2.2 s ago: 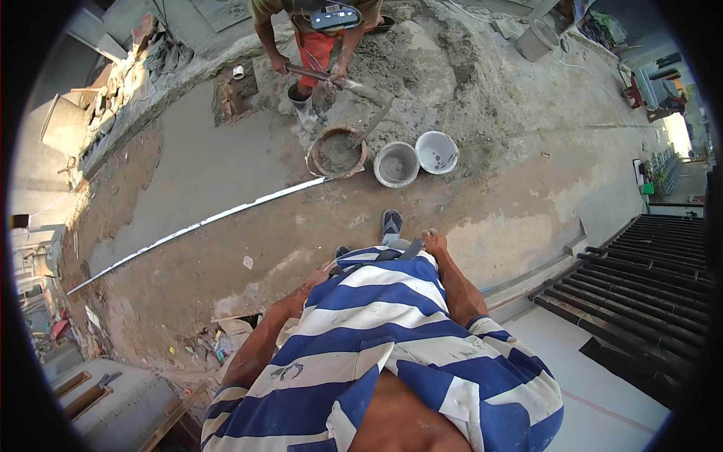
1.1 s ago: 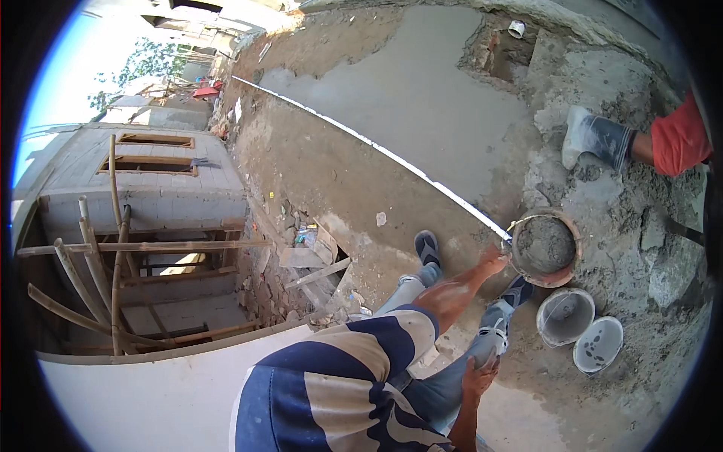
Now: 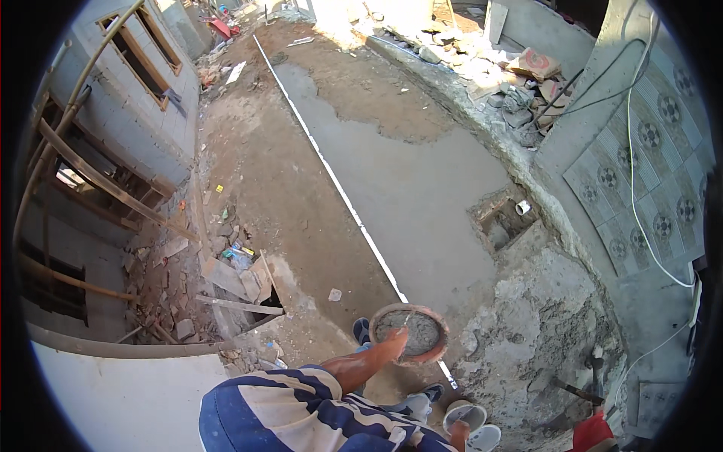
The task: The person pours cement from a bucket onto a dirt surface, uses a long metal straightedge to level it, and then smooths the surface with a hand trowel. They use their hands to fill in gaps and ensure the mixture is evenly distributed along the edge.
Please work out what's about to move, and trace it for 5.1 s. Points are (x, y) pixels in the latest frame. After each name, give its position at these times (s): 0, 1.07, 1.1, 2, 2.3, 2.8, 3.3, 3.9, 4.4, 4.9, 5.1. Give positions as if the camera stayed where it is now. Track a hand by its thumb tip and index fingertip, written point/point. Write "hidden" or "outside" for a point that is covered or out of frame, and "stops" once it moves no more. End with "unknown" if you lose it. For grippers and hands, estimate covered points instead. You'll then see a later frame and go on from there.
orange bucket with rope handle: (410, 334) hidden hidden (278, 90) (300, 63) (312, 46) (302, 40) (301, 40) (284, 42) (275, 26) (276, 25)
left hand: (405, 326)/(406, 334) (249, 231)/(252, 239) (251, 227)/(254, 235) (272, 97)/(272, 101) (294, 69)/(294, 70) (312, 49)/(310, 51) (303, 42)/(302, 42) (306, 38)/(303, 42) (284, 43)/(286, 42) (265, 19)/(266, 18) (264, 25)/(266, 23)
right hand: (445, 422)/(450, 419) (434, 173)/(442, 178) (436, 168)/(445, 173) (366, 54)/(369, 55) (403, 63)/(406, 66) (389, 28)/(391, 30) (346, 17)/(347, 18) (345, 15)/(347, 16) (304, 17)/(306, 18) (280, 32)/(282, 35) (279, 32)/(280, 35)

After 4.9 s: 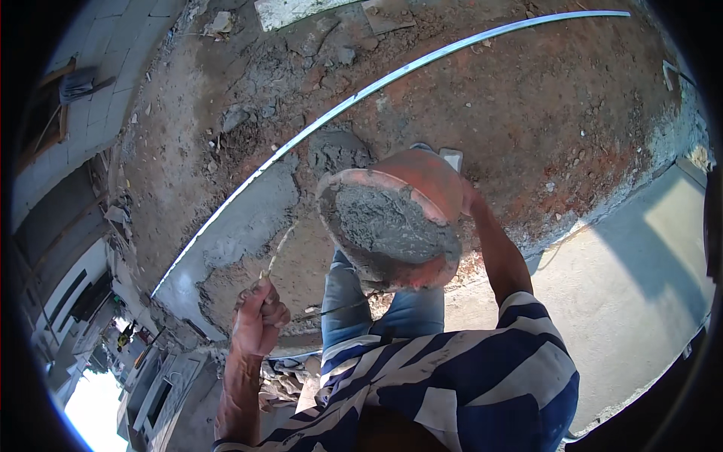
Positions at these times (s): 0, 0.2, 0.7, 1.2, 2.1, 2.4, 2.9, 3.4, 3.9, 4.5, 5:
orange bucket with rope handle: (393, 220) (431, 192) (369, 131) (474, 87) (291, 239) (294, 279) (273, 244) stops
long metal straightedge: (452, 47) (452, 47) (452, 47) (452, 47) (452, 47) (452, 47) (452, 47) (375, 81) (374, 83) (374, 84) (380, 86)
left hand: (266, 276)/(269, 298) (288, 222)/(291, 244) (327, 146)/(331, 159) (415, 88)/(416, 103) (283, 265)/(290, 269) (290, 294)/(292, 297) (283, 170)/(278, 163) (296, 135)/(294, 131) (305, 136)/(301, 131) stops
right hand: (447, 174)/(438, 173) (467, 160)/(450, 160) (430, 116)/(420, 118) (516, 93)/(508, 88) (468, 201)/(470, 203) (456, 223)/(458, 227) (406, 119)/(408, 114) (369, 78)/(376, 72) (375, 80)/(384, 75) stops

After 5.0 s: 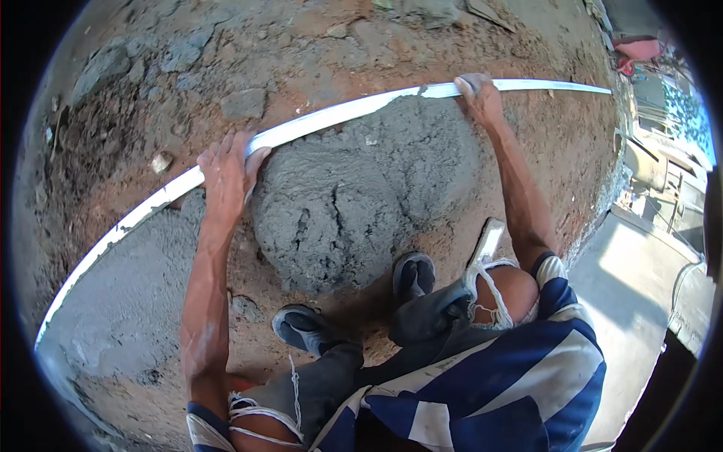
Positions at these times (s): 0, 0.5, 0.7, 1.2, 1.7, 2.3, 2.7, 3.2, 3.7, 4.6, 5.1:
long metal straightedge: (418, 92) (432, 92) (415, 80) (405, 87) (410, 94) (428, 92) (382, 95) (419, 91) (377, 100) (418, 87) (422, 93)
flat angular gray stone: (435, 11) (435, 11) (435, 11) (435, 11) (435, 11) (433, 11) (285, 93) (291, 97) (287, 102) (296, 97) (296, 97)
left hand: (263, 151)/(251, 136) (252, 154)/(240, 141) (247, 151)/(236, 137) (260, 152)/(244, 144) (262, 148)/(249, 141) (260, 151)/(245, 144) (259, 148)/(244, 140) (260, 148)/(244, 140) (247, 158)/(229, 149) (227, 165)/(212, 156) (231, 165)/(217, 155)
right hand: (460, 81)/(464, 81) (451, 85)/(457, 87) (446, 65)/(452, 70) (473, 73)/(476, 68) (393, 48)/(390, 36) (418, 2)/outside (302, 82)/(305, 52) (295, 95)/(295, 71) (293, 97)/(296, 71) (497, 77)/(495, 83) (495, 74)/(497, 88)

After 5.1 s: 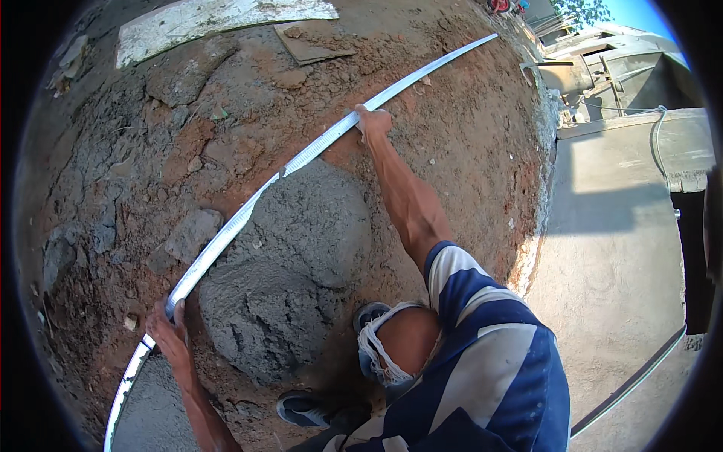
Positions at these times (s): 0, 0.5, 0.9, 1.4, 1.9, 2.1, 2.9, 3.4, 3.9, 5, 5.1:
long metal straightedge: (299, 162) (320, 148) (301, 152) (308, 143) (271, 181) (268, 189) (308, 150) (250, 194) (301, 144) stops
oblong gray stone: (59, 258) (59, 258) (59, 258) (59, 258) (59, 258) (59, 258) (50, 270) (118, 311) (132, 316) (127, 324) (127, 324)
left hand: (176, 302)/(164, 298) (184, 291)/(164, 283) (186, 299)/(166, 293) (181, 297)/(160, 293) (168, 314)/(154, 315) (161, 324)/(145, 326) (163, 336)/(146, 328) (160, 346)/(142, 339) (165, 383)/(153, 379) outside outside
right hand: (356, 102)/(366, 112) (372, 99)/(376, 107) (362, 92)/(368, 99) (369, 85)/(377, 93) (180, 226)/(171, 204) (195, 241)/(180, 213) (62, 265)/(47, 239) (136, 302)/(111, 274) (152, 303)/(128, 280) (488, 292)/(477, 288) (540, 310)/(527, 320)

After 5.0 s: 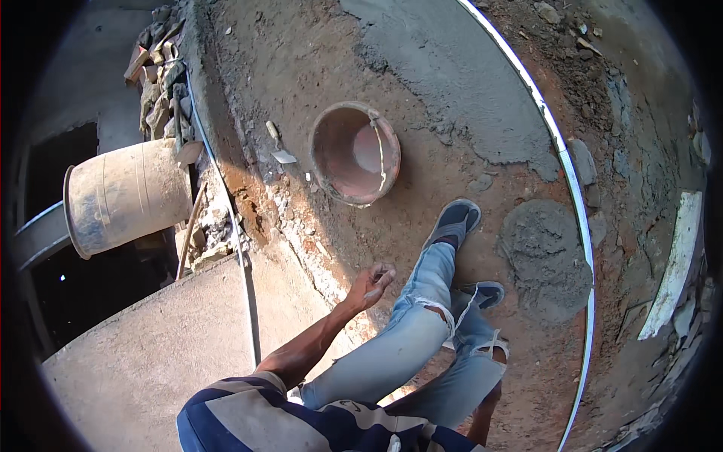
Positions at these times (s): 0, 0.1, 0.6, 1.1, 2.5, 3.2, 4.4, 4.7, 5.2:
metal trowel with wooden handle: (279, 146) (279, 146) (279, 146) (279, 146) (504, 303) (541, 293) (560, 273) (543, 340) (541, 248)
left hand: (397, 277)/(396, 276) (368, 322)/(371, 315) (277, 200)/(280, 206) (301, 159)/(302, 168) (448, 370)/(442, 362) (540, 324)/(544, 319) (519, 333)/(529, 329) (540, 322)/(541, 313) (538, 321)/(543, 270)
right hand: (500, 375)/(495, 369) (475, 400)/(461, 392) (415, 391)/(439, 390) (376, 376)/(394, 384) (494, 341)/(490, 339) (540, 320)/(532, 322) (563, 303)/(550, 303) (534, 350)/(530, 351) (539, 264)/(547, 264)

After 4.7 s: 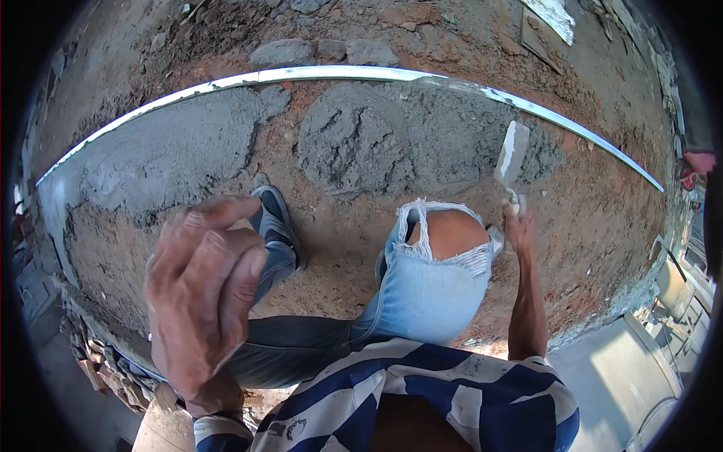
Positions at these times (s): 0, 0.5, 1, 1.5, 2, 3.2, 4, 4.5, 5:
metal trowel with wooden handle: (511, 179) (397, 136) (321, 64) (434, 104) (466, 157) (360, 148) (545, 151) (390, 194) (363, 195)
left hand: (257, 251)/(243, 241) (67, 323)/(74, 270) (80, 351)/(89, 316) (89, 369)/(96, 332) (82, 363)/(89, 319) (138, 250)/(153, 222) (163, 233)/(171, 209) (148, 258)/(157, 239) (151, 264)/(159, 240)
right hand: (510, 201)/(512, 205) (374, 156)/(386, 144) (306, 109)/(313, 94) (426, 139)/(432, 123) (431, 177)/(437, 182) (375, 175)/(373, 185) (564, 169)/(554, 167) (412, 233)/(405, 235) (377, 214)/(380, 223)

